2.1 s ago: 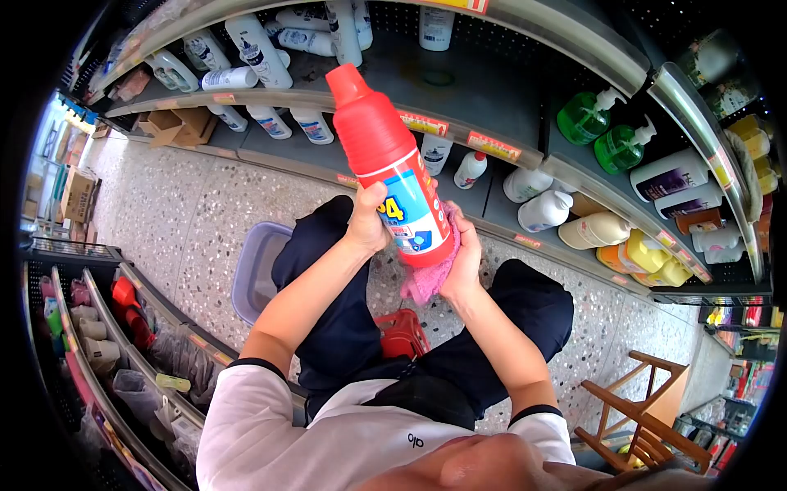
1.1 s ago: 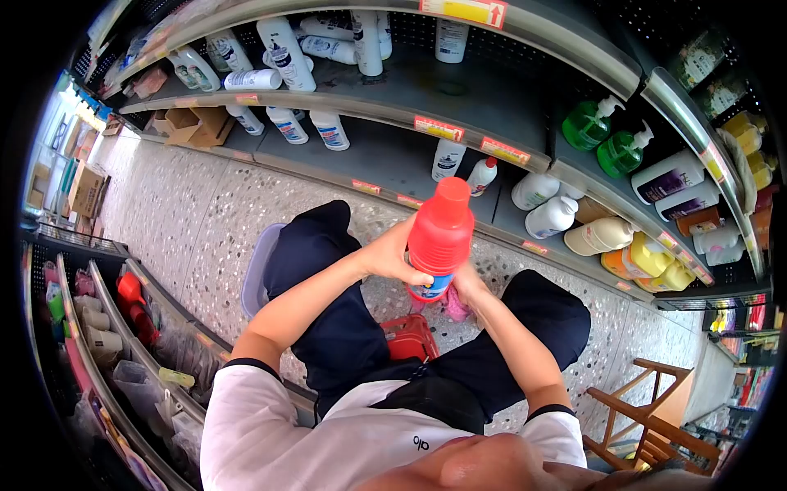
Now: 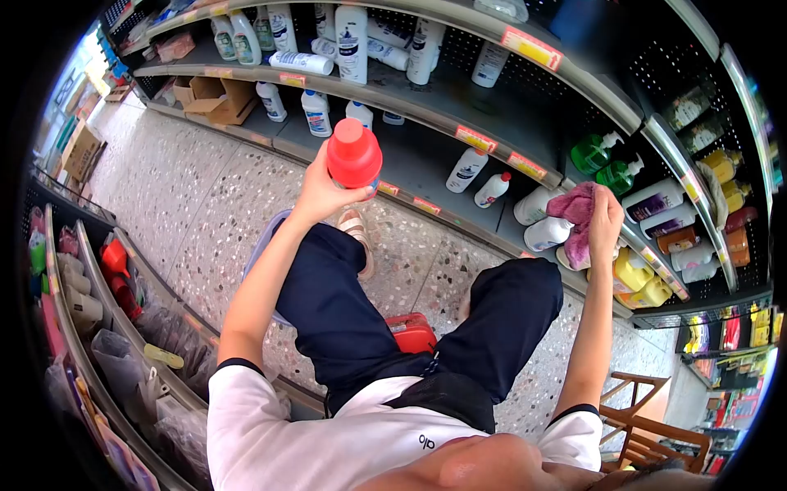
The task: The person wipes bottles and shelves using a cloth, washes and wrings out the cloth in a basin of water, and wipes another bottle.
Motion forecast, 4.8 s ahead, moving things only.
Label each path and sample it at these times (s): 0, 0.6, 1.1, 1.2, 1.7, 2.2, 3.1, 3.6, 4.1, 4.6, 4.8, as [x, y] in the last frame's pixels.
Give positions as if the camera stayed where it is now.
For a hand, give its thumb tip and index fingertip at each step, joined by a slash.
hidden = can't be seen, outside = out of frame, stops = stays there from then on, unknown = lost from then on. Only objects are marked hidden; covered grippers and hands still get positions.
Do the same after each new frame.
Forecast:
large red bottle with blue label: [354, 160] [331, 157] [352, 173] [353, 171] [361, 171] [360, 166] [361, 166] [382, 162] [396, 147] stops
pink cloth: [573, 215] [437, 185] [398, 172] [398, 172] [397, 162] [417, 149] [405, 163] [425, 187] [441, 194] [459, 205] [472, 209]
left hand: [369, 190]/[351, 141] [346, 173]/[325, 146] [363, 185]/[348, 168] [366, 183]/[351, 166] [374, 181]/[360, 169] [375, 176]/[366, 167] [376, 176]/[366, 167] [391, 175]/[378, 156] [402, 158]/[390, 139] [395, 161]/[380, 145] [416, 179]/[411, 165]
right hand: [598, 185]/[587, 195] [442, 163]/[442, 170] [406, 183]/[393, 178] [406, 182]/[391, 177] [401, 167]/[392, 158] [417, 136]/[418, 131] [414, 177]/[405, 168] [437, 201]/[428, 194] [455, 209]/[445, 202] [474, 218]/[465, 210] [485, 222]/[475, 213]

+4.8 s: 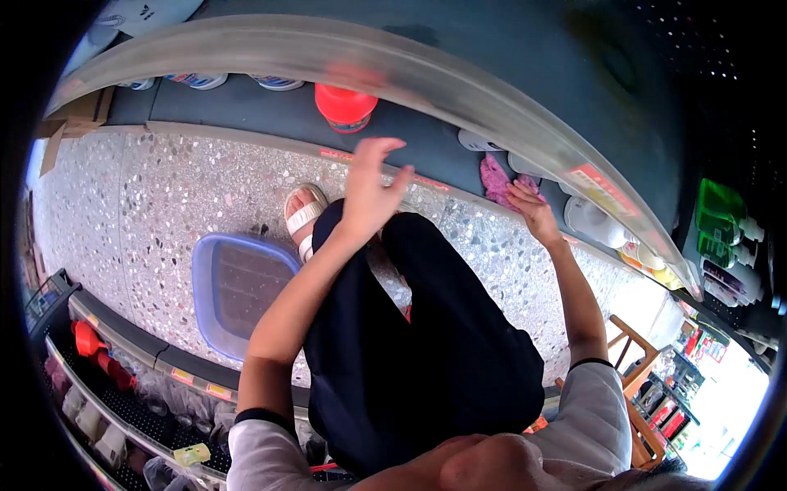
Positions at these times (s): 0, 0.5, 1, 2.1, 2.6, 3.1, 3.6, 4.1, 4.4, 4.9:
pink cloth: [502, 182] [507, 179] [449, 144] [481, 157] [477, 155] [505, 195] [513, 181] hidden hidden hidden
white bottle with orange cap and dark label: [477, 141] [451, 129] [425, 118] [425, 118] [461, 144] stops
small white bottle with red cap: [524, 166] [524, 166] [524, 166] [524, 166] [524, 166] [513, 157] [502, 149] [484, 155] [484, 157] [465, 165]
left hand: [408, 173]/[394, 142] [509, 156]/[494, 134] [436, 134]/[412, 106] [430, 137]/[406, 109] [462, 213]/[443, 171] [560, 182]/[545, 166] [512, 165]/[501, 131] [495, 175]/[479, 140] [492, 174]/[479, 135] [480, 183]/[461, 145]
right hand: [520, 208]/[507, 194] [519, 204]/[495, 191] [458, 159]/[443, 137] [487, 114]/[491, 94] [482, 173]/[470, 151] [511, 202]/[504, 187] [525, 167]/[527, 150] unknown

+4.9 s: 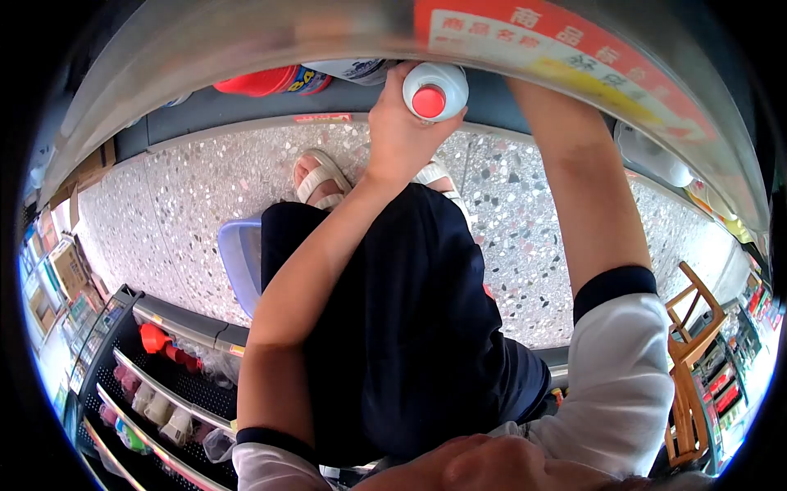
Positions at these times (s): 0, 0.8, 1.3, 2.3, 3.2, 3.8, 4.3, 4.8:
large red bottle with blue label: [271, 82] [271, 82] [271, 82] [271, 82] [271, 82] [271, 82] [266, 76] [330, 36]
pink cloth: hidden hidden [534, 116] [526, 111] [471, 93] [509, 101] [458, 90] [455, 91]
white bottle with orange cap and dark label: [349, 70] [349, 70] [349, 70] [349, 70] [388, 64] [396, 46] [402, 34] [402, 34]
small white bottle with red cap: [434, 92] [448, 83] hidden hidden hidden hidden [510, 54] [510, 54]
left hand: [463, 111]/[421, 68] [479, 87]/[459, 66] [536, 71]/[521, 50] [518, 71]/[507, 49] [419, 61]/[391, 44] [469, 61]/[450, 44] [318, 85]/[257, 75] [382, 51]/[335, 25]

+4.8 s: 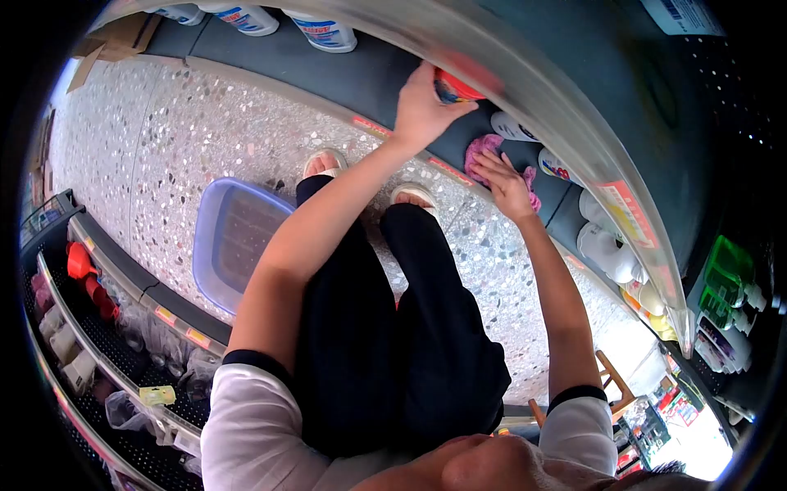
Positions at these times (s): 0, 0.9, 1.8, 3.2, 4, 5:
large red bottle with blue label: [459, 83] [486, 84] stops
pink cloth: [491, 162] [411, 115] [411, 63] [387, 9] [295, 56] [410, 147]
white cleaner bottle with blue cap: [325, 32] [272, 19] [190, 60] [197, 42] [200, 39] [205, 52]
left hand: [470, 111]/[448, 70] [357, 24]/[287, 16] [264, 40]/[212, 47] [260, 44]/[208, 47] [257, 43]/[207, 46] [200, 266]/[183, 253]
right hand: [492, 178]/[473, 165] [427, 139]/[400, 129] [425, 14]/[433, 3] outside [305, 75]/[282, 75] [425, 160]/[404, 150]

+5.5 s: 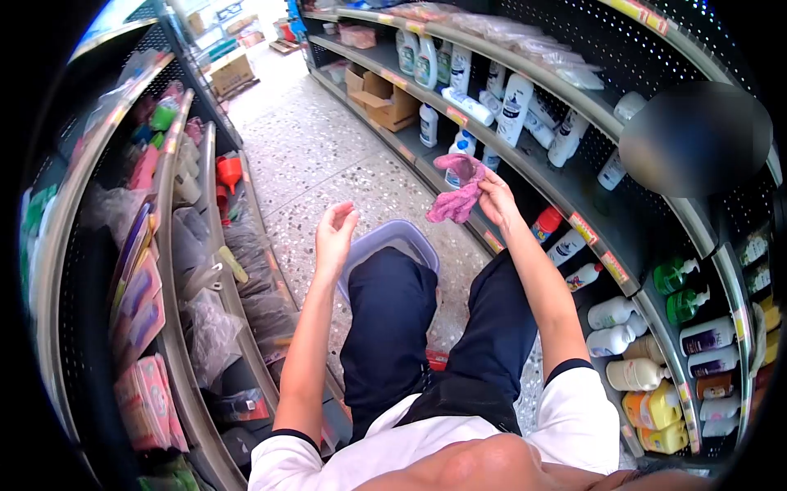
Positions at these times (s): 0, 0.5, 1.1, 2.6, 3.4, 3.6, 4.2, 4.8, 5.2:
pink cloth: [456, 188] [423, 215] [399, 242] [397, 257] [383, 263] [384, 267] [392, 256] [388, 262] [383, 277]
left hand: [355, 212]/[351, 203] [424, 234]/[415, 218] [399, 237]/[397, 232] [395, 253]/[396, 252] [382, 261]/[381, 262] [383, 265]/[380, 266] [392, 246]/[389, 249] [372, 273]/[358, 280] [376, 279]/[363, 288]
right hand: [477, 183]/[471, 162] [432, 205]/[425, 177] unknown

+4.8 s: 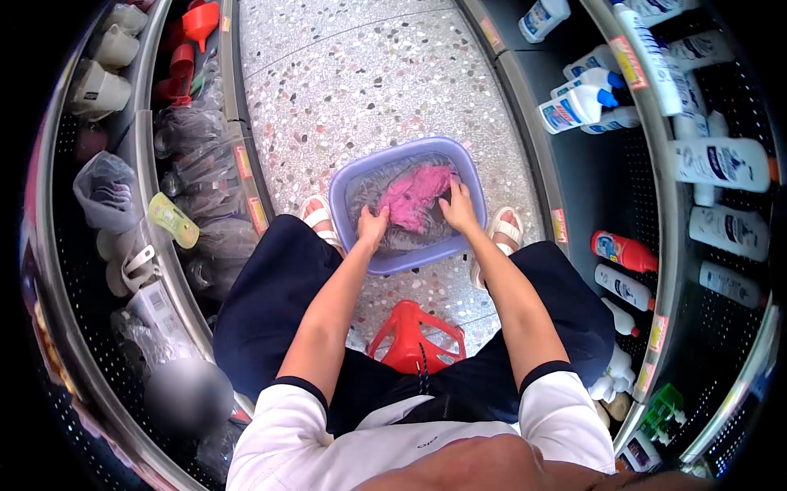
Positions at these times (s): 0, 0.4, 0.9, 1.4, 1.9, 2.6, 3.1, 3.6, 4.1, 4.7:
pink cloth: [414, 195] [400, 206] [398, 203] [413, 199] [402, 198] [406, 200] [410, 203] [419, 215] [420, 224] [415, 214]
left hand: [387, 207]/[364, 205] [390, 205]/[370, 208] [390, 186]/[408, 190] [395, 186]/[403, 190] [390, 206]/[382, 195] [372, 206]/[366, 202] [401, 188]/[405, 193] [405, 204]/[419, 200] [423, 216]/[429, 204] [432, 231]/[429, 231]
right hand: [440, 198]/[454, 180] [424, 198]/[429, 173] [381, 217]/[388, 213] [431, 182]/[438, 188] [427, 195]/[427, 199] [432, 190]/[446, 180] [403, 214]/[409, 204] [435, 189]/[425, 186] [413, 197]/[401, 186] [397, 197]/[392, 202]

